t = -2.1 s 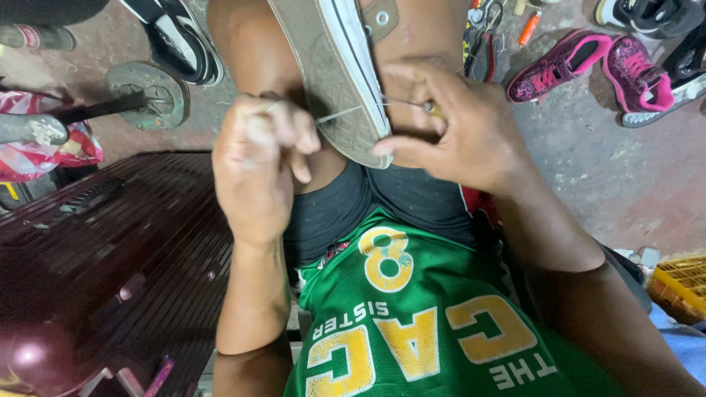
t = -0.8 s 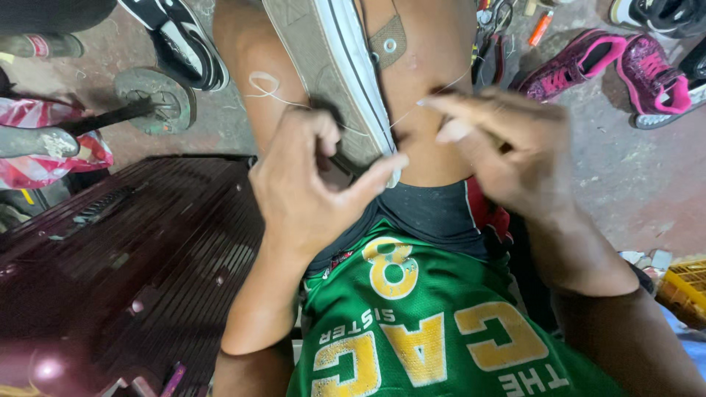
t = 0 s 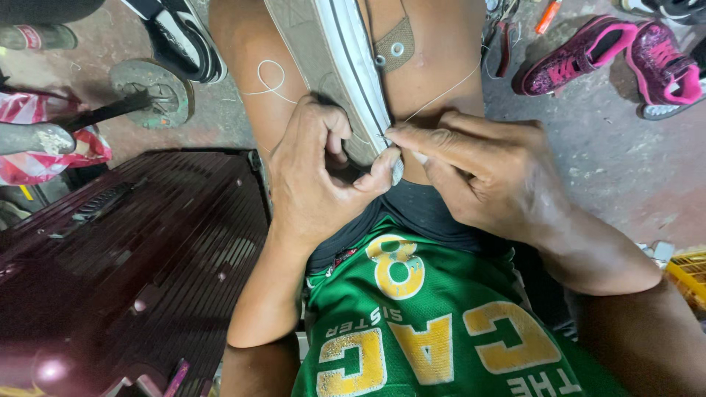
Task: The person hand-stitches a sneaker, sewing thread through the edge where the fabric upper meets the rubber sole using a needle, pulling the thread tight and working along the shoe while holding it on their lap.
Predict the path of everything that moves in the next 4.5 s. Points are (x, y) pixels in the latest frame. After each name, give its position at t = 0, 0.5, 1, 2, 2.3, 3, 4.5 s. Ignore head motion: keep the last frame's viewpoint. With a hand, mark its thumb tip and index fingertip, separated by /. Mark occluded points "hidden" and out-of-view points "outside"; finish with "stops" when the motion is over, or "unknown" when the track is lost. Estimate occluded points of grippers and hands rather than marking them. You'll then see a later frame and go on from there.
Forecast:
taupe canvas sneaker: (336, 72) (345, 59) (348, 57) (357, 55) (362, 49) (336, 58) (340, 62)
wooden-handled stitching awl: (447, 160) (450, 129) (462, 114) (458, 86) (463, 76) (428, 103) (501, 61)
white sewing thread: (370, 140) (279, 74) (279, 73) (350, 124) (342, 122) (350, 132) (397, 93)
left hand: (397, 151)/(342, 136) (414, 144)/(353, 104) (413, 134)/(354, 99) (294, 138)/(297, 143) (323, 158)/(281, 127) (309, 117)/(329, 107) (398, 121)/(332, 97)
right hand: (422, 149)/(397, 126) (427, 126)/(401, 107) (432, 107)/(412, 103) (421, 91)/(426, 91) (425, 87)/(429, 82) (383, 94)/(389, 89) (471, 68)/(537, 82)

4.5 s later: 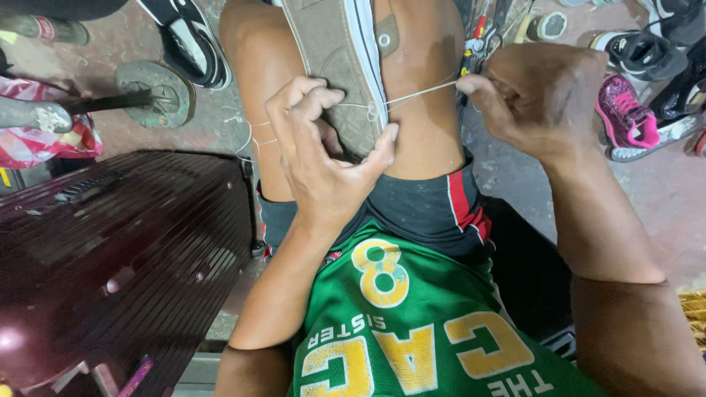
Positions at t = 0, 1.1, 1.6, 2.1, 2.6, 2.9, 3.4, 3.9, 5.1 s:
wooden-handled stitching awl: (485, 83) (463, 135) (423, 140) (433, 136) (442, 132) (450, 123) (415, 122) (416, 123) (425, 120)
white sewing thread: (392, 100) (390, 137) (388, 150) (398, 121) (391, 135) (376, 111) (359, 116) (316, 133) (340, 122)
left hand: (391, 126)/(333, 93) (394, 142)/(378, 70) (402, 146)/(365, 74) (412, 151)/(347, 48) (394, 147)/(340, 66) (325, 147)/(312, 136) (357, 123)/(321, 133) (211, 158)/(193, 186) (272, 109)/(284, 131)
right hand: (459, 87)/(517, 103) (420, 142)/(425, 130) (410, 149)/(421, 133) unknown

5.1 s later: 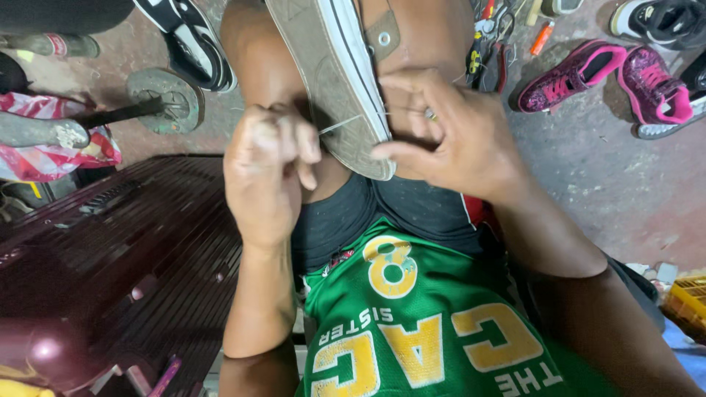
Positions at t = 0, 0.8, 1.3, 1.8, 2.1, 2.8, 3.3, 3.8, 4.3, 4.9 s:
taupe canvas sneaker: (340, 68) (334, 75) (336, 85) (341, 83) (342, 74) (346, 59) (338, 60) (356, 62) (394, 62) (362, 82)
wooden-handled stitching awl: (430, 115) (444, 65) (450, 169) (439, 167) (433, 148) (458, 99) (431, 95) (457, 97) (486, 115) (456, 139)
white sewing thread: (342, 124) (377, 124) (393, 108) (395, 105) (402, 97) (422, 58) (351, 122) (317, 126) (348, 151) (309, 134)
left hand: (272, 118)/(287, 138) (361, 135)/(310, 145) (380, 158)/(323, 137) (387, 159)/(334, 138) (400, 158)/(338, 134) (399, 136)/(351, 93) (396, 132)/(346, 91) (205, 122)/(200, 131) (298, 165)/(302, 162) (360, 143)/(365, 130)
right hand: (382, 147)/(395, 87) (433, 72)/(433, 95) (416, 153)/(397, 129) (407, 156)/(386, 133) (429, 141)/(398, 122) (425, 109)/(408, 97) (398, 105)/(401, 98) (418, 112)/(416, 102) (453, 119)/(452, 114) (418, 140)/(422, 132)

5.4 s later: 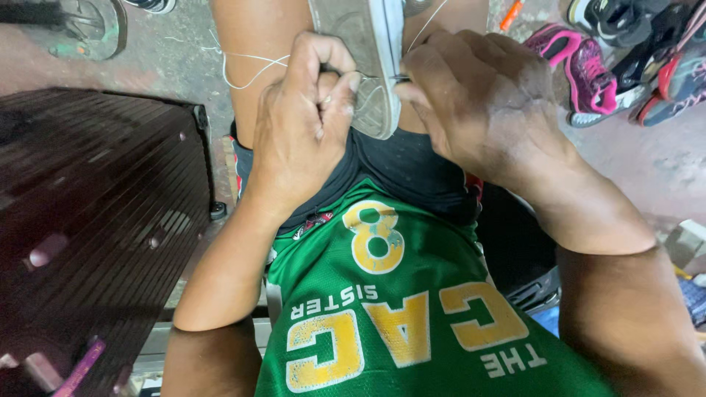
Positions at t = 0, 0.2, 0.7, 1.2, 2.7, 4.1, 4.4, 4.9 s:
taupe canvas sneaker: (364, 39) (381, 38) (362, 18) (336, 6) (340, 7) (353, 19) (346, 17) (340, 21)
wooden-handled stitching awl: (410, 78) (431, 74) (472, 64) (503, 89) hidden (419, 98) (415, 97) (465, 112)
white sewing thread: (276, 62) (382, 87) (381, 74) (430, 81) (394, 108) (270, 88) (268, 75) (346, 98)
left hand: (351, 82)/(340, 71) (364, 75)/(351, 62) (402, 103)/(349, 47) (423, 109)/(416, 80) (424, 138)/outside (117, 78)/(98, 137) (108, 34)/(107, 71) (359, 93)/(330, 105)
right hand: (420, 86)/(430, 81) (410, 82)/(455, 67) (443, 66)/(506, 62) (454, 95)/(520, 91) (612, 42)/outside (367, 100)/(391, 49) (362, 98)/(388, 47) (398, 150)/(427, 36)

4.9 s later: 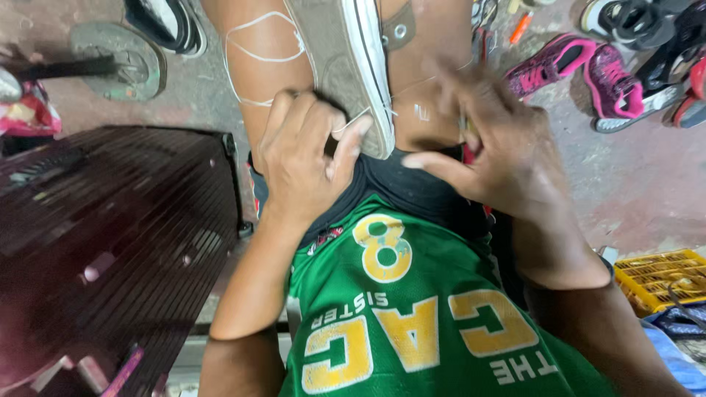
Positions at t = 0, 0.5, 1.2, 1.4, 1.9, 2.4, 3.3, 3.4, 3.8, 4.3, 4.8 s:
taupe canvas sneaker: (344, 53) (339, 53) (340, 52) (345, 57) (335, 52) (331, 50) (345, 38) (343, 35) (343, 38) (334, 32) (348, 50)
wooden-handled stitching awl: (468, 127) (421, 111) (454, 51) (454, 46) (486, 130) (439, 139) (449, 104) (449, 99) (446, 89) (419, 86) (443, 94)
white sewing thread: (353, 120) (339, 109) (350, 117) (364, 118) (321, 115) (356, 114) (380, 93) (379, 91) (357, 103) (346, 98) (322, 121)
left hand: (365, 115)/(339, 128) (298, 96)/(295, 128) (365, 125)/(297, 137) (351, 125)/(293, 134) (231, 107)/(214, 110) (371, 128)/(333, 87) (383, 109)/(346, 74) (381, 108)/(344, 70) (378, 116)/(343, 76) (382, 109)/(337, 71) (259, 140)/(271, 146)
right hand: (406, 166)/(425, 60) (369, 144)/(389, 66) (437, 73)/(433, 94) (437, 60)/(436, 83) (460, 112)/(436, 87) (404, 127)/(387, 105) (431, 99)/(404, 85) (424, 94)/(405, 81) (409, 97)/(407, 94) (387, 95)/(399, 89) (402, 96)/(406, 91)

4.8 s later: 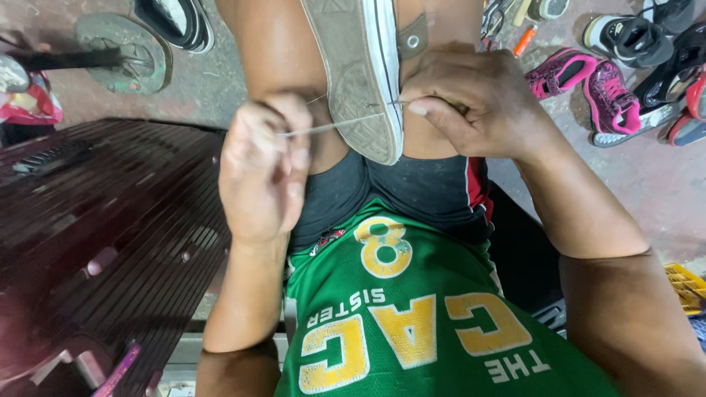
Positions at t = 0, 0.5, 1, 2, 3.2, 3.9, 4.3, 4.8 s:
taupe canvas sneaker: (359, 57) (355, 60) (365, 61) (344, 43) (345, 46) (358, 53) (359, 52) (352, 55)
wooden-handled stitching awl: (450, 105) (430, 117) (429, 108) (486, 122) hidden (464, 115) (425, 120) (415, 124)
white sewing thread: (331, 126) (369, 123) (384, 120) (422, 105) (408, 100) (390, 108) (382, 109) (305, 124)
left hand: (268, 143)/(279, 149) (354, 117)/(355, 104) (365, 118)/(355, 103) (412, 119)/(409, 99) (411, 147)/(371, 50) (336, 135)/(321, 99) (320, 129)/(319, 119) (195, 124)/(172, 162)
right hand: (409, 104)/(414, 100) (412, 112)/(405, 99) (401, 116)/(435, 105) (436, 120)/(479, 116) unknown

